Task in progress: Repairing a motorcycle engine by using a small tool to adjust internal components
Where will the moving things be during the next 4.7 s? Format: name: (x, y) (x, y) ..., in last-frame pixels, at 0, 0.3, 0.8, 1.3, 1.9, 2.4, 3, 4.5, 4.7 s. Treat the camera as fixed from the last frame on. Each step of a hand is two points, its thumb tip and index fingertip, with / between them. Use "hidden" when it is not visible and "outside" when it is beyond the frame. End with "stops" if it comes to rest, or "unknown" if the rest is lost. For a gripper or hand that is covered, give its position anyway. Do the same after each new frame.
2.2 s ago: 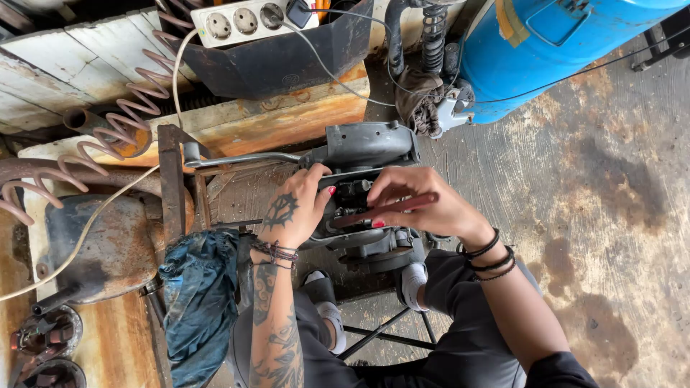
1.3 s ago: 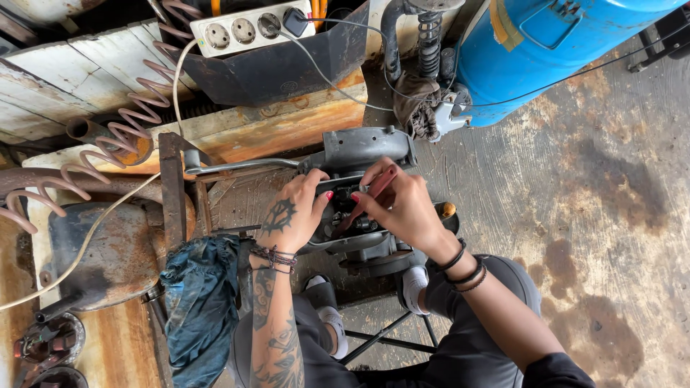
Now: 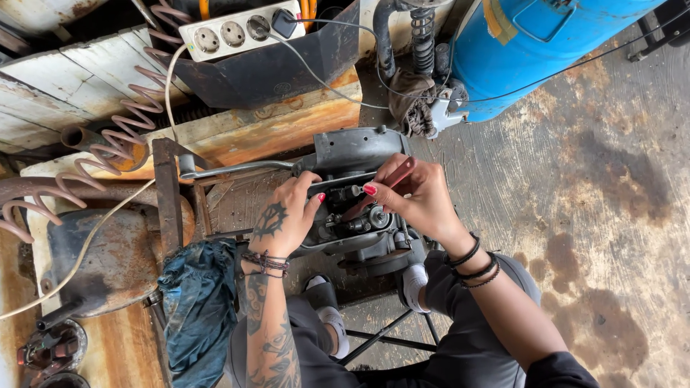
red-handled brush: (379, 189) (383, 187) (403, 171) (394, 178) (381, 189) (390, 185) (411, 171) (392, 183) (403, 177)
right hand: (363, 187)/(373, 187) (374, 173)/(380, 184) (395, 158)/(399, 168) (396, 157)/(396, 173) (379, 170)/(381, 188) (397, 157)/(394, 180) (429, 137)/(416, 163) (394, 160)/(393, 178) (414, 146)/(406, 170)

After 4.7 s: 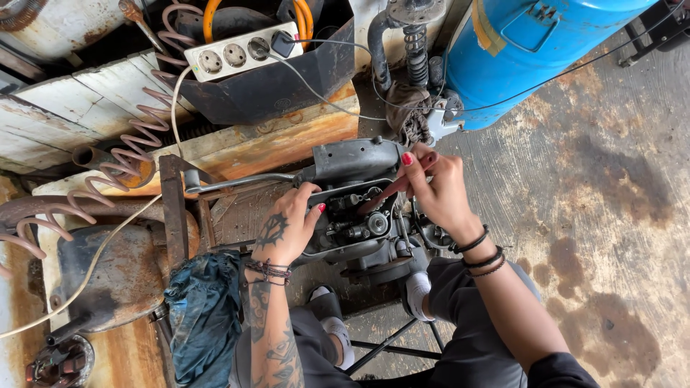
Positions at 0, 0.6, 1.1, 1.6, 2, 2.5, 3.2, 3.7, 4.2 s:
red-handled brush: (398, 184) (385, 193) (384, 194) (385, 193) (392, 188) (390, 190) (405, 182) (418, 173) (403, 176)
right hand: (407, 154)/(401, 178) (385, 170)/(388, 188) (385, 174)/(394, 189) (387, 172)/(389, 190) (396, 163)/(393, 184) (394, 166)/(391, 187) (417, 151)/(410, 176) (433, 140)/(427, 165) (398, 159)/(401, 175)

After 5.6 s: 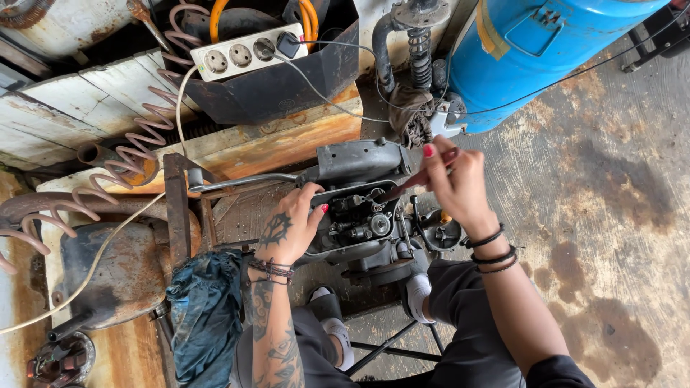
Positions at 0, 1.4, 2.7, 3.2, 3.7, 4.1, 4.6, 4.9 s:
right hand: (429, 148)/(424, 172) (413, 151)/(420, 169) (403, 161)/(412, 182) (415, 154)/(422, 176) (408, 155)/(419, 179) (398, 161)/(415, 184) (393, 165)/(406, 186) (402, 157)/(414, 179)

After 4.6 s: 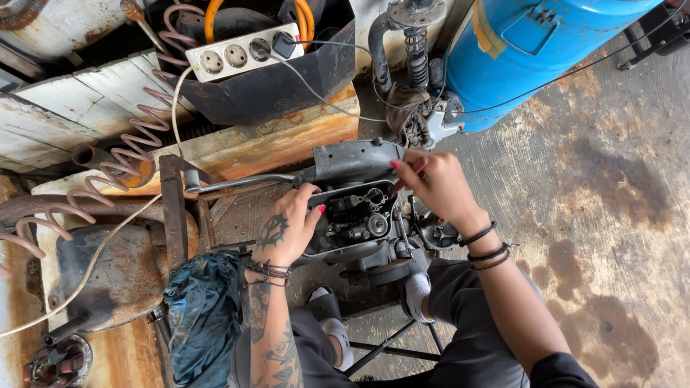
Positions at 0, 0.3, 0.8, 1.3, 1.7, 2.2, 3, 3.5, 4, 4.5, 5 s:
red-handled brush: (410, 175) (413, 172) (421, 168) (420, 168) (425, 164) (430, 157) (359, 219) (354, 214) (368, 210) (353, 221) (352, 220)
left hand: (319, 206)/(318, 194) (318, 207)/(317, 193) (318, 206)/(318, 193) (319, 206)/(318, 192) (318, 206)/(318, 193) (318, 204)/(317, 193) (319, 186)/(321, 193) (314, 181)/(320, 195) (322, 181)/(317, 204) (318, 176)/(327, 197) (285, 166)/(316, 187)
right hand: (389, 164)/(403, 186) (399, 157)/(411, 178) (420, 138)/(413, 144) (422, 139)/(411, 142) (431, 134)/(419, 136) (444, 129)/(434, 138) (331, 214)/(347, 228) (337, 195)/(349, 214) (354, 186)/(367, 210) (326, 214)/(346, 224) (331, 206)/(346, 224)

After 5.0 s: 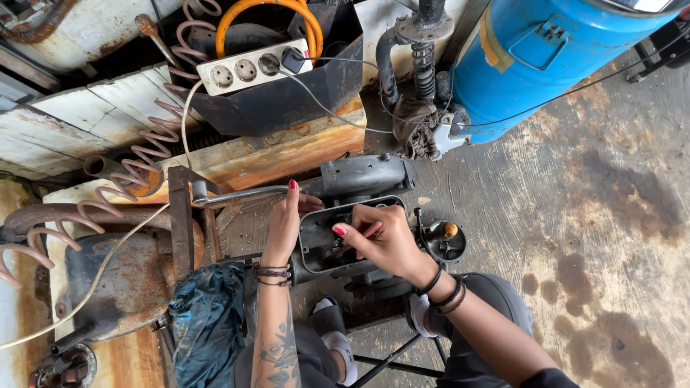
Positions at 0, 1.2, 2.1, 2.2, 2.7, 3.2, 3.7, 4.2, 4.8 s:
red-handled brush: (359, 238) hidden hidden hidden (343, 241) (357, 243) (352, 242) (364, 235) (347, 208)
left hand: (292, 181)/(323, 202) (194, 198)/(278, 152) (217, 195)/(289, 151) (208, 200)/(285, 150) (302, 190)/(301, 197) (308, 201)/(309, 223) (312, 204)/(304, 233) stops
right hand: (337, 225)/(352, 242) (340, 255)/(317, 222) (307, 272)/(288, 225) (313, 247)/(306, 197) (316, 253)/(331, 245) (330, 242)/(354, 246) (320, 240)/(343, 252) (342, 232)/(364, 241) (350, 209)/(344, 201)

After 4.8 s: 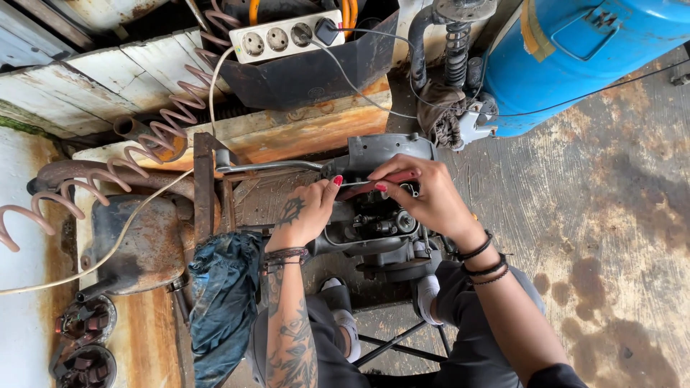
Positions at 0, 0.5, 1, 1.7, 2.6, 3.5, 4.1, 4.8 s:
right hand: (378, 186)/(373, 177) (373, 181)/(375, 182) (364, 190)/(369, 191) (374, 185)/(374, 182) (376, 184)/(373, 182) (376, 178)/(374, 185) (370, 184)/(365, 186) (382, 175)/(379, 177)

